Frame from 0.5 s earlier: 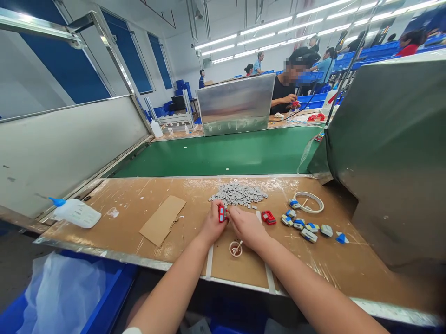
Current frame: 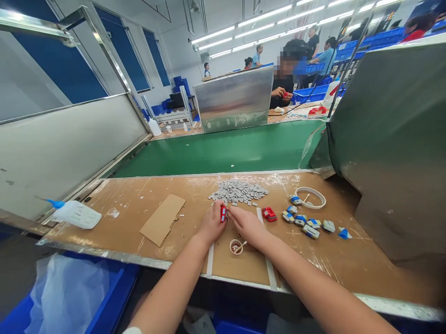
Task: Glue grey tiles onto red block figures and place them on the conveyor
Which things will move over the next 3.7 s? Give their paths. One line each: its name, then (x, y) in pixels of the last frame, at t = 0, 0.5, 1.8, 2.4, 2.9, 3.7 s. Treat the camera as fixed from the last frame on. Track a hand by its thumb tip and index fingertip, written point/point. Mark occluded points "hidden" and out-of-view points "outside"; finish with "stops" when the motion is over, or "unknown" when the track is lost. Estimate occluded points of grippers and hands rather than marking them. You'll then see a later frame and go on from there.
thin glue applicator stick: (241, 246) (241, 246) (243, 225) (243, 218) (242, 216) (243, 213)
left hand: (224, 217)/(224, 209) (227, 217)/(224, 208) (238, 228)/(235, 210) stops
right hand: (228, 214)/(231, 221) (226, 212)/(232, 220) (245, 220)/(257, 230) (242, 211)/(253, 222) (242, 211)/(252, 222) (246, 210)/(257, 222)

